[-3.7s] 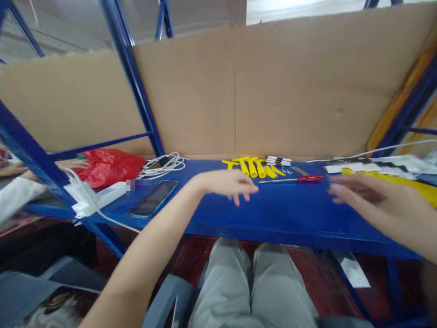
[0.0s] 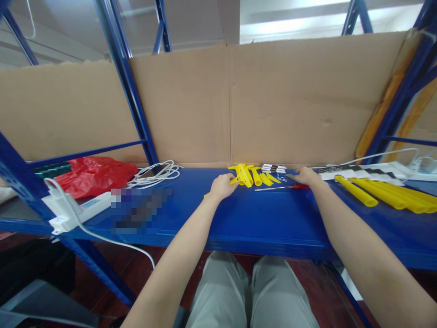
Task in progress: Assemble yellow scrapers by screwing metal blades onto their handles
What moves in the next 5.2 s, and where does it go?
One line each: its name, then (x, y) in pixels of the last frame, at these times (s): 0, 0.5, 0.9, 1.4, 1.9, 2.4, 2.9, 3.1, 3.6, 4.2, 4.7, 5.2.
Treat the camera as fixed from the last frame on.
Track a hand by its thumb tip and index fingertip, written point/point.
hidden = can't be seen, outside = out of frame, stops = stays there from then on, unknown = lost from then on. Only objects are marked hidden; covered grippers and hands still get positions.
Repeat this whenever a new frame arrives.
metal scraper blade: hidden hidden (292, 177) (290, 171) (261, 169) (254, 173) (253, 173) (251, 175) stops
left hand: (236, 183)/(236, 180) (239, 185)/(237, 181) (240, 186)/(238, 182) (241, 186)/(238, 183) (242, 187)/(239, 183) (241, 185)/(240, 180) (240, 184)/(240, 180) (241, 184)/(242, 180) (242, 183)/(244, 180) (241, 183)/(243, 181) (241, 183)/(243, 180) (241, 186)/(245, 174)
right hand: (286, 175)/(292, 175) (287, 175)/(299, 176) (288, 177)/(297, 177) (292, 171)/(291, 171) (266, 172)/(266, 173) (254, 175)/(257, 175) (252, 173)/(255, 175) (250, 175)/(253, 176) (250, 176)/(255, 178) (251, 176)/(254, 180) (248, 179)/(252, 183) (245, 180)/(251, 184)

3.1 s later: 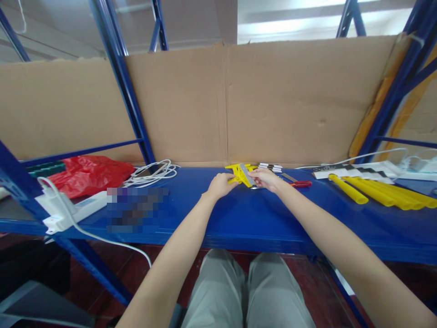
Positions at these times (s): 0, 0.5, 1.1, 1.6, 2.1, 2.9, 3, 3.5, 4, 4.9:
yellow scraper handle: (234, 180) (233, 180) (233, 180) (233, 180) (232, 184) (215, 191) (215, 191) (214, 188) (210, 189) (210, 192)
metal scraper blade: (247, 174) (247, 175) (247, 175) (246, 174) (245, 174) (253, 184) (253, 183) (253, 181) (246, 178) (247, 183)
left hand: (238, 183)/(238, 179) (238, 182)/(240, 180) (238, 182)/(240, 180) (237, 182)/(239, 179) (237, 185)/(241, 173) (243, 186)/(250, 180) (243, 186)/(250, 179) (242, 184)/(250, 177) (237, 182)/(244, 176) (237, 185)/(243, 180)
right hand: (246, 174)/(249, 175) (246, 175)/(251, 178) (247, 175)/(250, 179) (245, 178)/(248, 182) (241, 180)/(247, 183) (245, 174)/(248, 178) (245, 172)/(248, 177) (246, 171)/(248, 175) (263, 165)/(263, 168) (272, 180)/(273, 182)

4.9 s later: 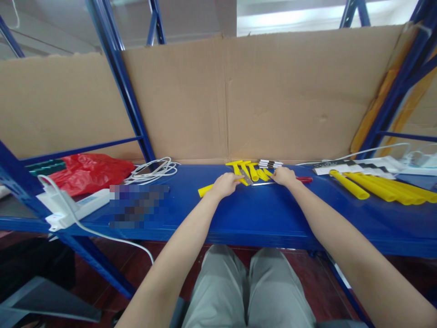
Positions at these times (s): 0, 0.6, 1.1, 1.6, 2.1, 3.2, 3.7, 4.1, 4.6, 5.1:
small yellow clamp plate: (269, 174) (269, 172) (272, 162) (261, 168) (261, 170) (252, 172) (248, 175) (247, 177) stops
right hand: (272, 176)/(274, 178) (274, 175)/(274, 173) (277, 162)/(276, 164) (266, 161)/(263, 162) (262, 165)/(262, 164) (250, 167)/(252, 170) (245, 170)/(254, 172) (245, 172)/(255, 175) (246, 173)/(253, 175) (250, 168)/(255, 171)

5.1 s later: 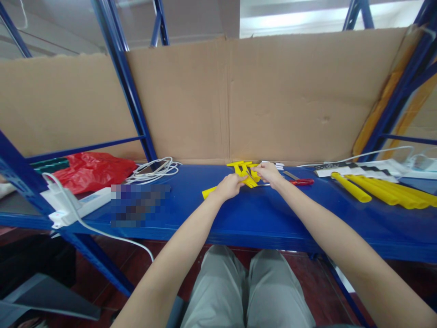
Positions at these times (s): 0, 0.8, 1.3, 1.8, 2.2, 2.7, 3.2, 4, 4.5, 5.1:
metal scraper blade: hidden hidden hidden hidden (254, 183) (255, 185) (256, 185) (258, 186) (258, 187) (260, 192)
small yellow clamp plate: (251, 180) (248, 181) (248, 183) (248, 185) (250, 184) (251, 186) (253, 187) (255, 189) stops
left hand: (242, 184)/(247, 177) (240, 182)/(245, 176) (240, 184)/(247, 178) (242, 186)/(247, 179) (245, 186)/(248, 180) (245, 187)/(250, 181) (246, 189)/(251, 182) (248, 189)/(253, 183) (248, 190)/(253, 185) (249, 191)/(254, 186)
right hand: (252, 169)/(257, 172) (246, 181)/(258, 181) (245, 183)/(255, 182) (244, 185)/(256, 183) (277, 172)/(276, 176) (287, 177)/(279, 175) (282, 176)/(277, 177) unknown

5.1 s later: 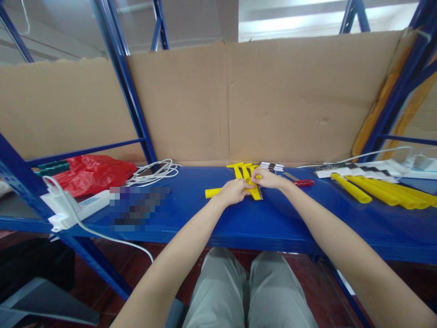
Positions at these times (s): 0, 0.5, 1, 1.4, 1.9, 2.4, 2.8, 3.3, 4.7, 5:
metal scraper blade: (260, 193) (260, 193) (260, 191) (260, 190) (259, 185) (254, 172) hidden hidden hidden hidden
small yellow clamp plate: (256, 193) (256, 193) (256, 192) (256, 191) (255, 187) (252, 181) (252, 181) hidden hidden hidden
left hand: (249, 192)/(254, 188) (249, 192)/(255, 188) (249, 191)/(254, 187) (249, 190)/(254, 184) (248, 187)/(253, 181) (245, 183)/(249, 170) (241, 183)/(246, 171) (237, 177)/(244, 168) stops
right hand: (255, 181)/(254, 184) (256, 181)/(253, 184) (253, 180)/(253, 182) (253, 178)/(251, 179) (254, 174)/(254, 171) (252, 178)/(250, 176) (248, 177)/(250, 176) (287, 174)/(287, 178) (288, 180)/(286, 176) (288, 179)/(285, 175)

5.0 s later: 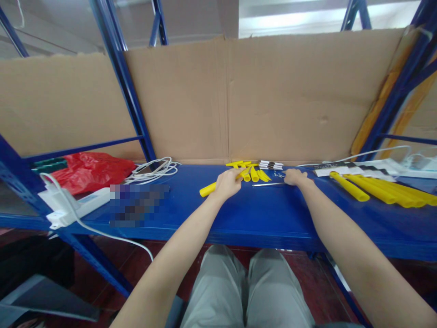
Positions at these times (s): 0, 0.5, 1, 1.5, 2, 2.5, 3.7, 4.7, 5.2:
yellow scraper handle: (212, 188) (212, 188) (212, 188) (213, 187) (237, 160) (238, 188) (239, 193) (239, 190) (231, 185)
small yellow clamp plate: hidden hidden hidden hidden (243, 150) (239, 165) (243, 168) (238, 165) (230, 161)
left hand: (239, 176)/(245, 168) (240, 177)/(245, 169) (240, 178)/(246, 169) (240, 177)/(246, 168) (246, 157)/(247, 159) (245, 171)/(244, 169) (252, 174)/(250, 172) (245, 169)/(244, 168) (237, 166)/(235, 165)
right hand: (287, 177)/(284, 174) (284, 177)/(283, 175) (274, 170)/(272, 172) (270, 170)/(268, 171) (265, 168)/(265, 169) (258, 164)/(259, 164) (251, 170)/(251, 166) (282, 167)/(278, 168) (294, 181)/(293, 182)

